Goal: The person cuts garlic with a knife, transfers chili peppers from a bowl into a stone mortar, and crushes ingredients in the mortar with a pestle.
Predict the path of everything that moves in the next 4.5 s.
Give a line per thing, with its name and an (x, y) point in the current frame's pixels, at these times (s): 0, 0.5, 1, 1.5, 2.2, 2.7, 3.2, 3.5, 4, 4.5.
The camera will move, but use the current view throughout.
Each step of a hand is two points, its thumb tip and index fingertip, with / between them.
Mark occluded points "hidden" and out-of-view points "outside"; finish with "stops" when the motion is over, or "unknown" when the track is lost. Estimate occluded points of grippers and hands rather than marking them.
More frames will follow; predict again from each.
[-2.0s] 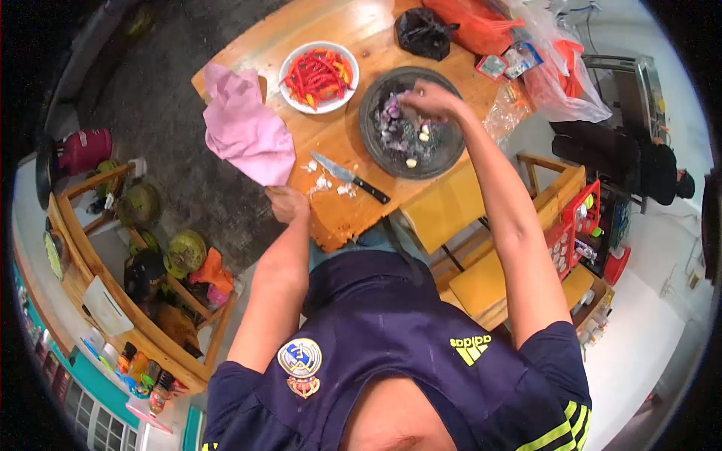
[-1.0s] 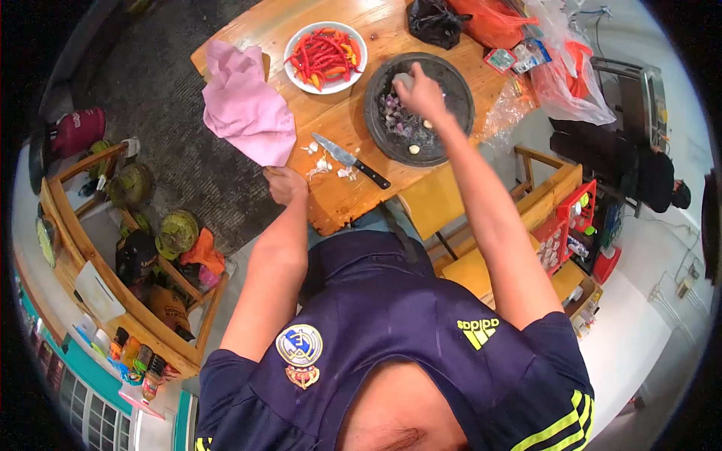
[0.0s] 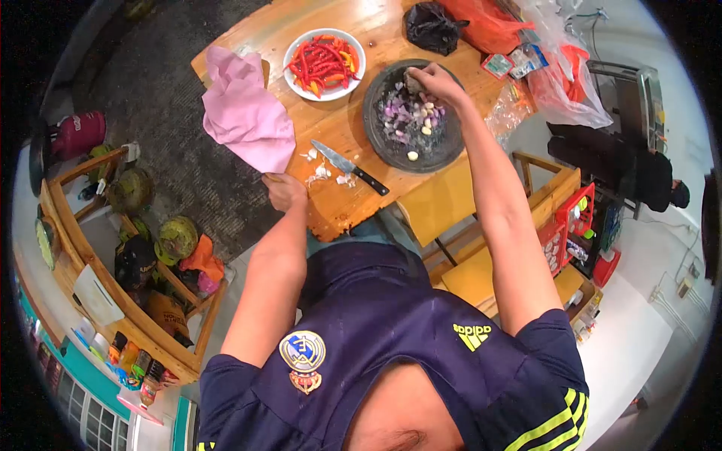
gray stone pestle: (413, 81) (404, 92) (387, 110) (407, 98) (397, 99) (400, 97) (403, 90) (394, 94) (391, 104) (401, 96)
right hand: (411, 73)/(421, 78) (396, 91)/(413, 82) (382, 118)/(394, 104) (400, 101)/(417, 89) (388, 100)/(406, 97) (396, 87)/(409, 80) (394, 84)/(410, 73) (387, 97)/(403, 89) (385, 115)/(398, 102) (394, 100)/(410, 93)

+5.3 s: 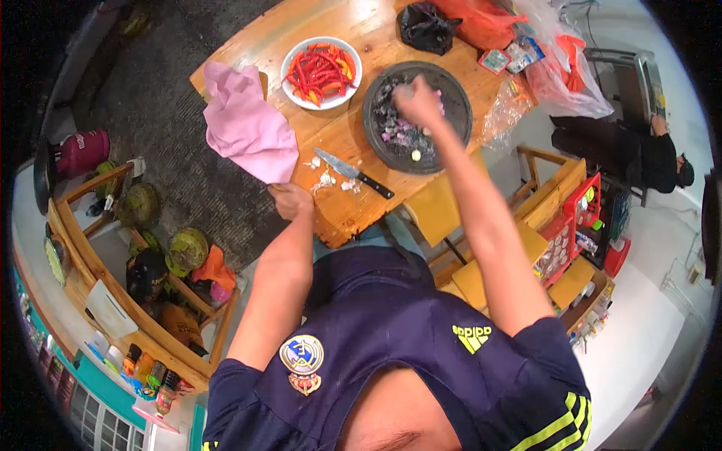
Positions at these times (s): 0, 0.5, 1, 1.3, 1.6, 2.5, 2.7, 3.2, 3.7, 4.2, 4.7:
gray stone pestle: (403, 96) (439, 99) (409, 90) (402, 88) (395, 90) (405, 92) (400, 96) (387, 113) (401, 96) (383, 105) (406, 93)
right hand: (395, 91)/(411, 84) (435, 87)/(447, 91) (402, 90)/(418, 81) (395, 91)/(408, 77) (390, 96)/(404, 80) (399, 88)/(412, 82) (393, 99)/(412, 86) (381, 119)/(396, 107) (395, 96)/(410, 85) (377, 113)/(390, 97) (399, 93)/(412, 76)

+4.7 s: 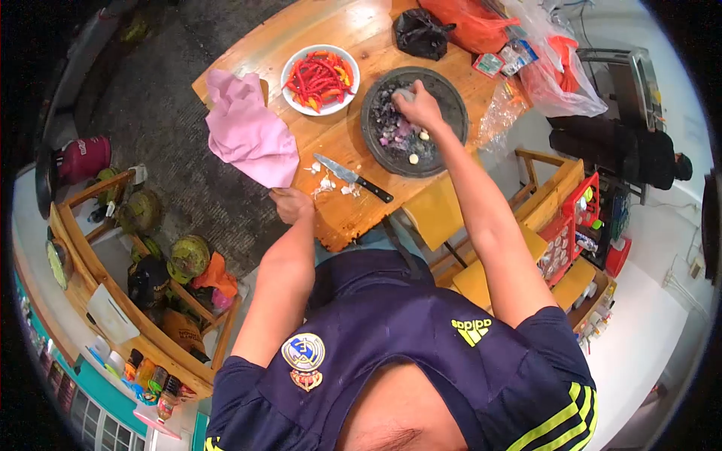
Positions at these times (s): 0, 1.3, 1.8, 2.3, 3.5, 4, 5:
gray stone pestle: (403, 98) (420, 95) (397, 107) (399, 106) (389, 128) (399, 111) (401, 97)
right hand: (395, 98)/(408, 81) (413, 85)/(423, 88) (396, 113)/(405, 95) (394, 107)/(402, 91) (382, 131)/(393, 119) (393, 114)/(405, 103) (396, 93)/(409, 82)

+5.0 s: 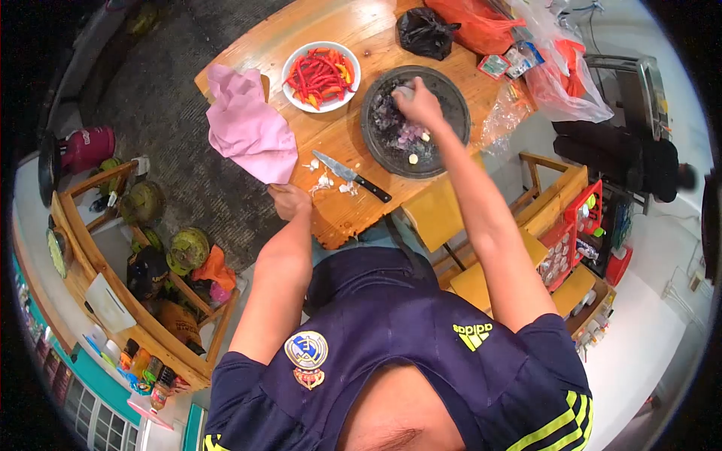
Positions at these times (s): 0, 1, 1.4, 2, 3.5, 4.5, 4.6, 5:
gray stone pestle: (403, 96) (414, 97) (406, 102) (396, 105) (419, 114) (430, 113) (429, 111) (445, 99)
right hand: (397, 92)/(411, 82) (407, 87)/(416, 89) (397, 105)/(409, 93) (389, 109)/(401, 97) (418, 114)/(427, 107) (424, 118)/(433, 108) (426, 112)/(434, 109) (447, 93)/(453, 97)

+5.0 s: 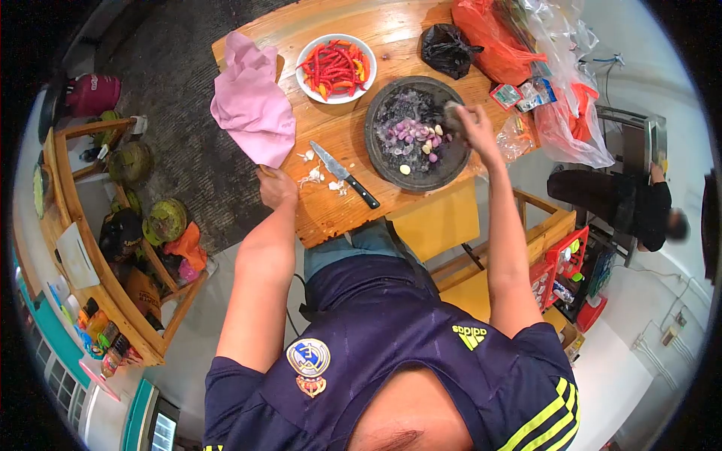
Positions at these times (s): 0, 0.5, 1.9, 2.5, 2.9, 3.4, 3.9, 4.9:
gray stone pestle: (453, 116) (432, 121) (449, 125) (449, 125) (449, 125) (449, 125) (450, 130) (450, 140)
small whole purple shallot: (433, 158) (433, 158) (433, 158) (444, 159) (394, 111) (349, 85) (339, 93) (339, 93)
right hand: (457, 110)/(462, 115) (425, 123)/(439, 113) (433, 164)/(443, 158) (439, 155)/(446, 157) (405, 108)/(390, 117) (347, 87)/(359, 88) (436, 91)/(442, 97) (450, 144)/(460, 137)

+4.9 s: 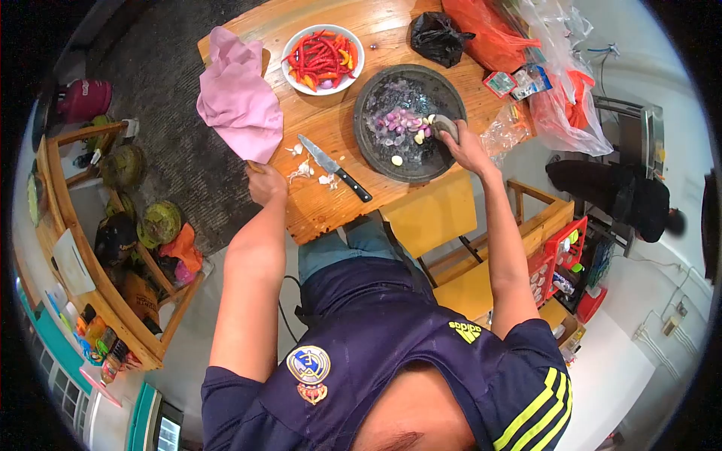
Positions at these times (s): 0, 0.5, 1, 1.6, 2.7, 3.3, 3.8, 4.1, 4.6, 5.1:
gray stone pestle: (443, 129) (444, 132) (437, 127) (413, 118) (425, 106) (402, 111) (405, 104) (403, 89) (411, 102) (413, 96)
right hand: (443, 133)/(453, 126) (440, 141)/(456, 126) (437, 112)/(448, 116) (408, 118)/(421, 105) (419, 97)/(429, 107) (399, 115)/(408, 105) (400, 99)/(411, 86) (399, 93)/(408, 76) (403, 100)/(416, 87) (409, 86)/(420, 83)

